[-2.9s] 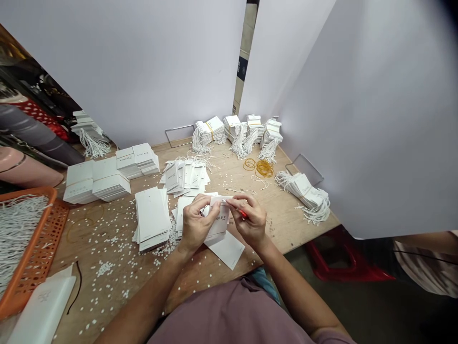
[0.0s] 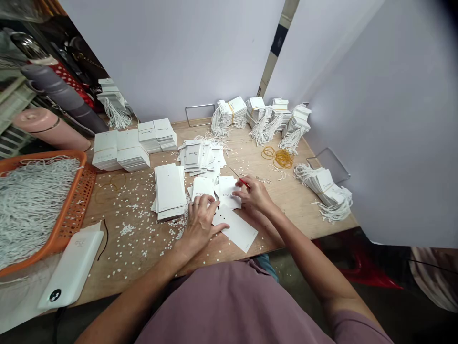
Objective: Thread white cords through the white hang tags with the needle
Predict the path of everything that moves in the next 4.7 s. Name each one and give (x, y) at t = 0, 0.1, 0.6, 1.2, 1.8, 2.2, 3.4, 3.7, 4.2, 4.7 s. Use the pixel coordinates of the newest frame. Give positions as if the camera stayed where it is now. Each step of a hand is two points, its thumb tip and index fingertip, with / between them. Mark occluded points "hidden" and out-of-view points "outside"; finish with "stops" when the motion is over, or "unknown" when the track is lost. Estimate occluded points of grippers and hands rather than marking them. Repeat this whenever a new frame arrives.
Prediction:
red-handled needle: (243, 183) (239, 178) (235, 181) (253, 177) (232, 189) (235, 199) (276, 206) (287, 208) (320, 207) (292, 181)
long white hang tag: (237, 229) (237, 229) (229, 225) (200, 211) (215, 208) (217, 216) (254, 206) (273, 213) (292, 214) (279, 201)
short white printed hang tag: (229, 194) (229, 192) (229, 193) (233, 195) (215, 215) (216, 216) (248, 209) (266, 213) (290, 214) (277, 201)
white cord: hidden hidden hidden (251, 176) (251, 176) (251, 176) (251, 176) (251, 176) (260, 180) (257, 184)
left hand: (227, 224)/(222, 204) (228, 230)/(223, 210) (220, 223)/(225, 225) (193, 193)/(194, 192) (214, 195)/(213, 188) (211, 193)/(216, 194) (251, 194)/(246, 192) (271, 200)/(267, 198) (270, 179)/(265, 180) (268, 187)/(259, 191)
right hand: (233, 193)/(236, 188) (231, 194)/(235, 180) (230, 196)/(232, 182) (237, 181)/(238, 184) (217, 195)/(227, 198) (226, 199)/(219, 198) (264, 201)/(261, 194) (276, 198)/(274, 190) (308, 198)/(301, 194) (283, 177)/(278, 180)

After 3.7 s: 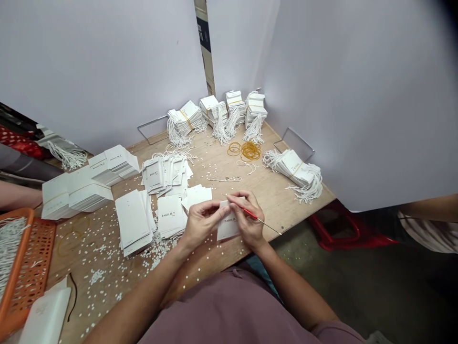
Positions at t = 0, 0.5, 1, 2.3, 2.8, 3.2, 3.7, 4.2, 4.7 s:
red-handled needle: (246, 211) (282, 198) (247, 181) (212, 213) (231, 200) (214, 201) (214, 191) (221, 166) (212, 172)
long white hang tag: (228, 223) (255, 215) (236, 207) (184, 231) (185, 209) (176, 222) (179, 228) (183, 257) (157, 177)
short white printed hang tag: (228, 222) (256, 214) (238, 205) (190, 228) (189, 210) (182, 221) (185, 226) (190, 253) (158, 176)
white cord: (225, 180) (232, 181) (220, 191) (209, 199) (215, 206) (212, 204) (208, 201) (214, 198) hidden
left hand: (228, 207)/(228, 205) (235, 180)/(231, 182) (213, 198)/(210, 204) (189, 208)/(189, 219) (189, 206)/(191, 209) (180, 223)/(189, 210) (177, 225)/(190, 222) (183, 228)/(188, 235) (165, 161)/(157, 154)
right hand: (234, 203)/(229, 196) (268, 193)/(263, 190) (235, 179)/(235, 182) (201, 210)/(195, 195) (212, 208)/(202, 215) (188, 222)/(190, 201) (187, 205)/(197, 205) (202, 171)/(215, 173) (196, 176)/(202, 179)

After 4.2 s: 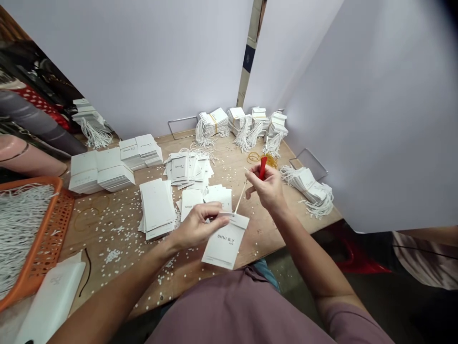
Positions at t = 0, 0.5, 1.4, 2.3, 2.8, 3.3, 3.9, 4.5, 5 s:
red-handled needle: (263, 168) (245, 173) (239, 186) (255, 192) (256, 195) (253, 199) (252, 200) (233, 200) (264, 190)
long white hang tag: (225, 242) (184, 170) hidden hidden hidden hidden hidden hidden hidden
short white printed hang tag: (225, 241) (184, 169) (185, 176) stops
long white hang tag: (157, 203) (157, 203) (157, 203) (157, 203) (156, 206) (156, 208) (155, 207) (203, 210) (195, 205)
short white printed hang tag: hidden (219, 203) (226, 203) (240, 205) (238, 209) (237, 213) (236, 214) (218, 225) (241, 208)
left hand: (225, 216)/(226, 224) (193, 156)/(185, 149) (153, 202)/(149, 190) (151, 205)/(148, 186) (164, 229)/(165, 220) (158, 231)/(164, 223) (156, 229)/(165, 222) (184, 245)/(201, 238) (193, 194)/(192, 193)
right hand: (247, 170)/(253, 174) (232, 174)/(232, 178) (236, 187)/(235, 190) (247, 192)/(247, 194) (248, 197)/(249, 198) (248, 200)/(244, 198) (248, 202)/(244, 201) (222, 211)/(222, 211) (246, 198)/(245, 187)

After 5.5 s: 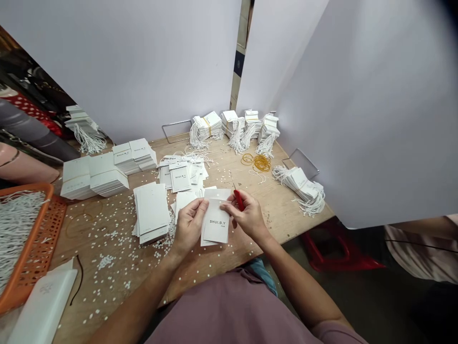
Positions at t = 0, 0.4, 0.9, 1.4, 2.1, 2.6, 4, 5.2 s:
red-handled needle: (239, 200) (234, 198) (235, 199) (242, 207) (247, 209) (244, 215) (249, 197) (262, 206)
long white hang tag: (215, 214) (215, 215) (216, 217) (213, 222) (222, 222) (226, 226) (228, 215) (231, 218)
short white printed hang tag: (217, 222) (216, 221) (215, 223) (212, 225) (222, 224) (227, 226) (229, 216) (233, 219)
left hand: (211, 201)/(215, 202) (213, 204)/(215, 203) (214, 204)/(215, 202) (215, 206)/(213, 204) (223, 205)/(220, 202) (232, 208)/(228, 200) (223, 198)/(225, 198) (232, 203)/(229, 203)
right hand: (221, 205)/(229, 205) (217, 206)/(225, 204) (220, 204)/(223, 197) (225, 208)/(217, 204) (234, 209)/(227, 206) (238, 211)/(234, 208) (234, 197)/(237, 204) (252, 204)/(245, 203)

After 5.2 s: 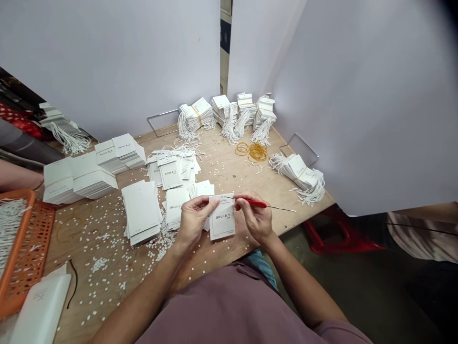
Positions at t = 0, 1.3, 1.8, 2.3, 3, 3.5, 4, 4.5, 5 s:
red-handled needle: (253, 202) (324, 201) (259, 191) (235, 191) (221, 201) (243, 189) (247, 181) (208, 213) (225, 207)
long white hang tag: (222, 216) (289, 214) (256, 222) (213, 209) (206, 220) (197, 209) (190, 216) (192, 214) (184, 214)
short white printed hang tag: (223, 217) (291, 215) (258, 221) (214, 209) (207, 220) (198, 210) (190, 217) (192, 217) (184, 214)
white cord: (256, 167) (254, 205) (240, 202) (226, 201) (205, 199) (209, 198) (183, 190) (186, 196) (193, 208)
left hand: (221, 200)/(219, 199) (255, 210)/(252, 205) (240, 200)/(235, 203) (208, 202)/(209, 202) (200, 206)/(201, 213) (190, 201)/(193, 202) (182, 203)/(185, 207) (184, 205)/(183, 215) (174, 204)/(177, 202)
right hand: (242, 200)/(235, 199) (313, 194)/(304, 191) (256, 188)/(248, 193) (222, 189)/(217, 192) (212, 203)/(207, 193) (224, 197)/(225, 201) (240, 181)/(238, 188) (193, 213)/(197, 218) (205, 217)/(208, 216)

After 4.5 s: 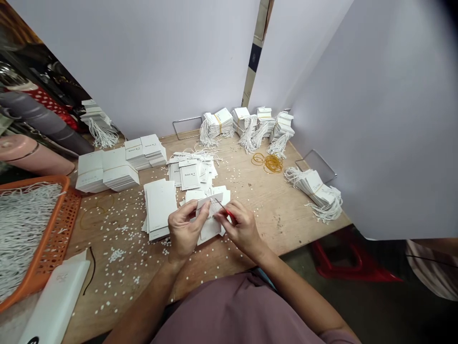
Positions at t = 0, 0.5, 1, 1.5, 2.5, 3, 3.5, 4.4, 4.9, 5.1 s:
red-handled needle: (230, 216) (246, 213) (256, 205) (250, 216) (248, 190) (256, 181) (246, 173) (245, 193) (241, 196) (241, 196)
long white hang tag: (210, 216) (201, 215) (198, 215) (207, 216) (209, 235) (203, 237) (201, 235) (184, 168) stops
short white printed hang tag: (210, 219) (202, 215) (199, 216) (207, 217) (208, 236) (203, 237) (201, 235) (184, 167) stops
white cord: (213, 198) (216, 210) (222, 206) (240, 219) (230, 203) (229, 199) hidden hidden hidden hidden
pink bottle: (37, 156) (37, 156) (37, 156) (37, 156) (37, 156) (37, 156) (37, 156) hidden hidden outside
left hand: (209, 206)/(206, 216) (199, 203)/(200, 202) (196, 206)/(198, 203) (205, 220)/(216, 209) (216, 222)/(217, 223) (213, 223)/(214, 220) (208, 218)/(211, 217) unknown
right hand: (217, 215)/(219, 220) (228, 220)/(228, 220) (240, 213)/(240, 215) (231, 226)/(217, 223) (236, 194)/(237, 197) (243, 185)/(244, 188) (232, 169)/(237, 173) (247, 197)/(244, 189) (244, 197)/(242, 185) (238, 186)/(231, 173)

